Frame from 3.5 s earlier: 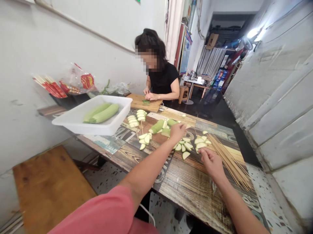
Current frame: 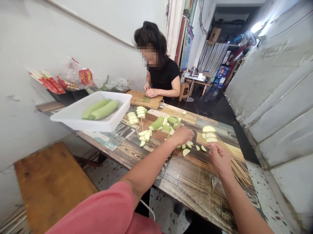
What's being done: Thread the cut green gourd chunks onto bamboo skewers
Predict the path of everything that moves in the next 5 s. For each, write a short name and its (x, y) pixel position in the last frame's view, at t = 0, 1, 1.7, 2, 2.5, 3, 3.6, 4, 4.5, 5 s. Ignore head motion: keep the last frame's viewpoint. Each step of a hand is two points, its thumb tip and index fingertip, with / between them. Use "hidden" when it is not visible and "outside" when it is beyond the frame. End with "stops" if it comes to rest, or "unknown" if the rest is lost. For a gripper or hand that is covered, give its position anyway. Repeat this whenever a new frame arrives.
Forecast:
bamboo skewer with gourd slices: (211, 140) (196, 146) (195, 147) (195, 147) (196, 147) (196, 146) (196, 147) (196, 146) (197, 147) (199, 144)
half-moon green gourd slice: (209, 129) (191, 135) (190, 136) (190, 136) (190, 137) (190, 137) (191, 136) (191, 136) (191, 136) (194, 134)
small green gourd slice: hidden (183, 124) (185, 123) (185, 123) (185, 123) (185, 123) (188, 125) (188, 125) (189, 126) (194, 128)
left hand: (194, 138)/(194, 137) (185, 123)/(182, 123) (183, 122)/(183, 122) (183, 122)/(183, 122) (182, 123)/(183, 122) (183, 122)/(183, 122) (186, 124)/(187, 124) (187, 121)/(185, 123) (189, 124)/(187, 124) (193, 125)/(194, 128)
right hand: (211, 144)/(206, 145) (197, 150)/(194, 154) (196, 151)/(193, 154) (196, 150)/(193, 154) (196, 150)/(193, 154) (196, 150)/(193, 154) (196, 149)/(193, 153) (196, 149)/(193, 154) (196, 150)/(193, 154) (199, 148)/(196, 152)

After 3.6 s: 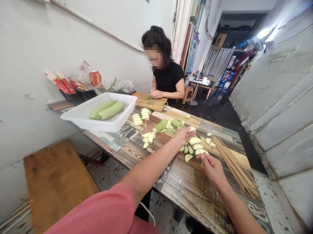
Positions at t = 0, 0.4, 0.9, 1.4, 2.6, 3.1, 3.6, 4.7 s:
bamboo skewer with gourd slices: (200, 151) (200, 151) (200, 152) (203, 149) (175, 129) (138, 121) stops
half-moon green gourd slice: (195, 140) (195, 140) (195, 141) (198, 138) (170, 121) (136, 116) stops
small green gourd slice: (192, 129) (191, 128) (193, 130) (198, 133) (166, 117) (134, 113) stops
left hand: (190, 128)/(191, 128) (191, 125)/(189, 126) (192, 128)/(191, 128) (197, 130)/(198, 132) unknown
right hand: (200, 154)/(197, 158) (200, 154)/(196, 159) (200, 155)/(197, 159) (203, 153)/(200, 157) (180, 137)/(180, 140) (141, 123)/(141, 126) (228, 142)/(226, 141) (241, 159)/(237, 161)

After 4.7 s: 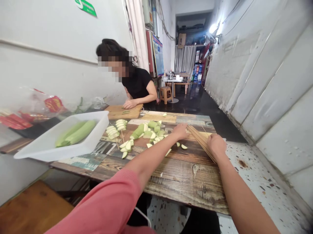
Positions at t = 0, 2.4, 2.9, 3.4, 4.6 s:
pale green gourd wedge: (164, 114) hidden hidden hidden (172, 126)
left hand: (191, 133)/(188, 125) (165, 118)/(168, 114) (170, 124)/(173, 123) unknown
right hand: (211, 137)/(210, 140) (207, 138)/(208, 140) (206, 136)/(207, 138) (197, 140)/(198, 142) (188, 137)/(186, 133)

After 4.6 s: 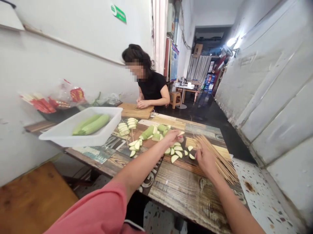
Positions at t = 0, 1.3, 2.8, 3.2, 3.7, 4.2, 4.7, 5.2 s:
thin bamboo skewer: (200, 150) (190, 154) (192, 167) stops
right hand: (198, 148)/(196, 143) (187, 152)/(189, 148) (187, 153)/(187, 149) (187, 153)/(187, 149) (186, 153)/(186, 150) (186, 153)/(186, 150) (186, 153)/(184, 150) (184, 151)/(182, 150)

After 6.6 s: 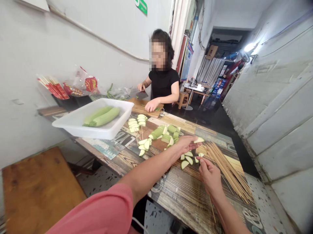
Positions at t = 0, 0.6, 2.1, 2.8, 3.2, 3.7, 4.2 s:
thin bamboo skewer: (205, 178) (206, 178) (210, 173) (210, 171) (220, 167) (215, 168) (214, 169)
pale green gourd wedge: (199, 140) (200, 141) (203, 144) (204, 146) (216, 147) (212, 148) (209, 148)
left hand: (198, 138)/(198, 138) (199, 139)/(200, 139) (201, 139)/(203, 142) (202, 143)/(202, 143) (200, 143)/(202, 144) (191, 157)/(193, 155) (190, 153)/(192, 156)
right hand: (200, 159)/(196, 157) (201, 158)/(197, 159) (203, 156)/(199, 157) (203, 158)/(199, 158) (213, 155)/(209, 155) (210, 155)/(206, 156) (208, 156)/(203, 156)

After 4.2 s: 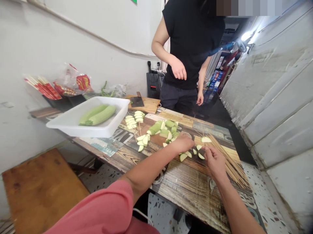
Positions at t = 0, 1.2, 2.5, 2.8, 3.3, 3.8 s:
thin bamboo skewer: (211, 159) (201, 159) stops
pale green gourd wedge: (206, 140) (193, 145) stops
left hand: (188, 146)/(190, 148) (185, 123)/(184, 123) (188, 125)/(186, 125) (188, 126)/(187, 126) (186, 124)/(185, 124) (184, 123)/(183, 123)
right hand: (205, 147)/(201, 148) (194, 154)/(191, 154) (194, 153)/(192, 152) (196, 152)/(193, 152) (195, 152)/(192, 153) (194, 153)/(192, 155)

